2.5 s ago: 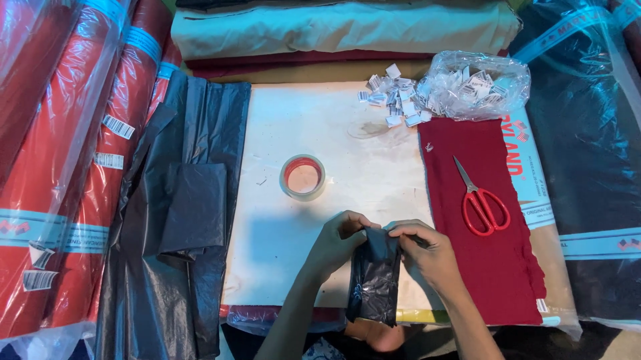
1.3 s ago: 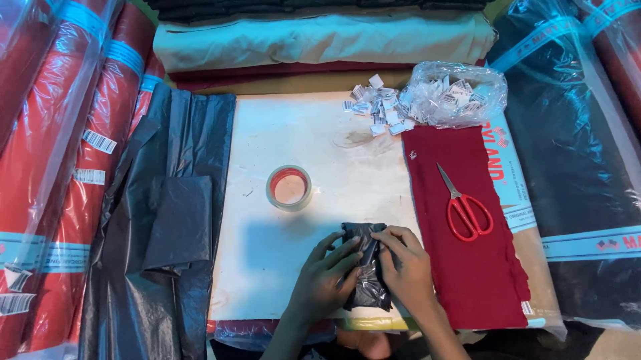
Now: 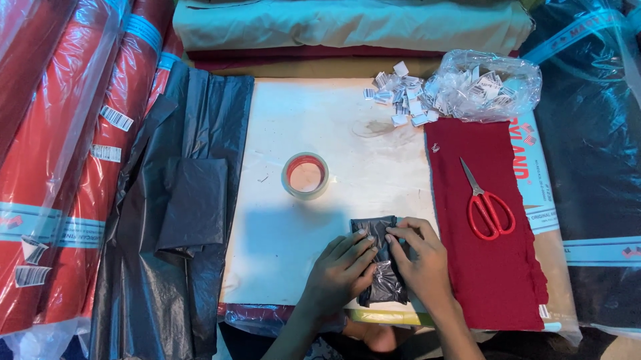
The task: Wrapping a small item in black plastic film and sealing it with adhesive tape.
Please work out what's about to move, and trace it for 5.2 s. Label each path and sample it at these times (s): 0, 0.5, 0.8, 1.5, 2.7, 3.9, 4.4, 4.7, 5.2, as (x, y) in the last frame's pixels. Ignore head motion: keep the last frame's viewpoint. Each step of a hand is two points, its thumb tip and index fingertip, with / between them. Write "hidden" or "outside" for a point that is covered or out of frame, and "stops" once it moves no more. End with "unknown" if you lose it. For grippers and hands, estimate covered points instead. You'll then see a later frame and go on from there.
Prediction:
roll of clear adhesive tape: (304, 175) (304, 175) (304, 175) (348, 180) (377, 195) (371, 192) (368, 190) stops
left hand: (374, 266)/(377, 249) (375, 266)/(376, 252) (375, 266)/(376, 252) (376, 265)/(376, 250) (375, 265)/(376, 249) (362, 173)/(364, 177) (362, 168)/(363, 168) (356, 162)/(359, 163) (366, 179)/(359, 157)
right hand: (393, 239)/(390, 228) (397, 238)/(393, 229) (386, 220)/(381, 211) (381, 199)/(358, 180) (385, 221)/(383, 210) (385, 208)/(382, 206) (380, 192)/(374, 200) (382, 190)/(375, 195) (482, 221)/(484, 196)

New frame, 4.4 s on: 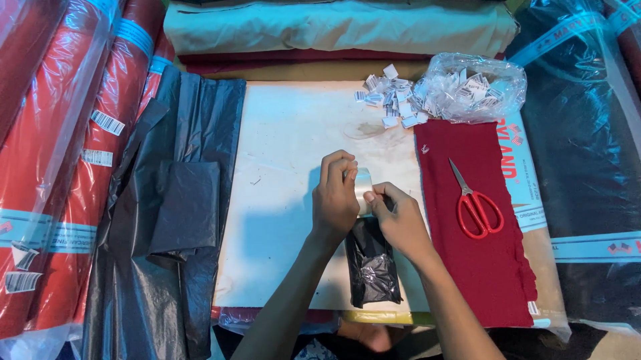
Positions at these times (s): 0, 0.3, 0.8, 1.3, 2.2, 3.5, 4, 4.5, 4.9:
roll of clear adhesive tape: (359, 192) (358, 191) (356, 191) (355, 192) (352, 196) (353, 195) (353, 195) (355, 195) (401, 160)
red-handled scissors: (473, 202) (473, 202) (471, 199) (434, 194) (401, 184) (416, 178) (470, 188) (476, 192) (476, 192)
left hand: (352, 170)/(353, 170) (346, 165)/(349, 165) (357, 181)/(349, 159) (357, 188)/(352, 167) (357, 192)/(352, 170) (360, 191)/(347, 156) (356, 191)/(341, 169) (377, 255)/(367, 239) (373, 277)/(365, 248)
right hand: (370, 194)/(365, 201) (372, 192)/(366, 196) (471, 219)/(473, 195) (442, 212)/(432, 180) (403, 203)/(392, 170) (417, 191)/(416, 160) (463, 201)/(477, 179) (376, 206)/(368, 208) (403, 183)/(400, 171)

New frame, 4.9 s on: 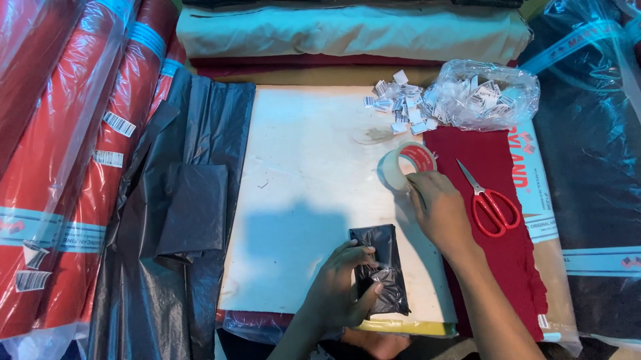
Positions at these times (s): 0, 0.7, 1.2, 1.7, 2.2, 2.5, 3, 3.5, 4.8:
small black plastic-wrapped package: (380, 270) (378, 270) (376, 270) (379, 274) (378, 274) (378, 275) (377, 274) (376, 273) (384, 238)
left hand: (378, 286)/(370, 256) (377, 285)/(374, 255) (373, 281)/(369, 256) (373, 270)/(369, 254) (367, 271)/(367, 263) (373, 271)/(367, 263) (375, 273)/(368, 264) (367, 274)/(366, 270) (376, 248)/(375, 225)
right hand: (410, 190)/(407, 178) (388, 268)/(383, 249) (388, 264)/(382, 256) (397, 267)/(389, 269) (384, 269)/(383, 270) (383, 271)/(379, 268) (382, 272)/(380, 264) (383, 281)/(380, 259) (390, 259)/(387, 230)

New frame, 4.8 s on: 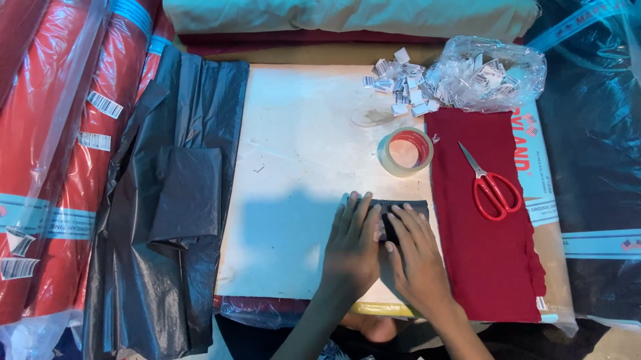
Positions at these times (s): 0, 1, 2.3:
right hand: (392, 243)/(389, 214) (402, 223)/(420, 192) (404, 177)/(411, 164)

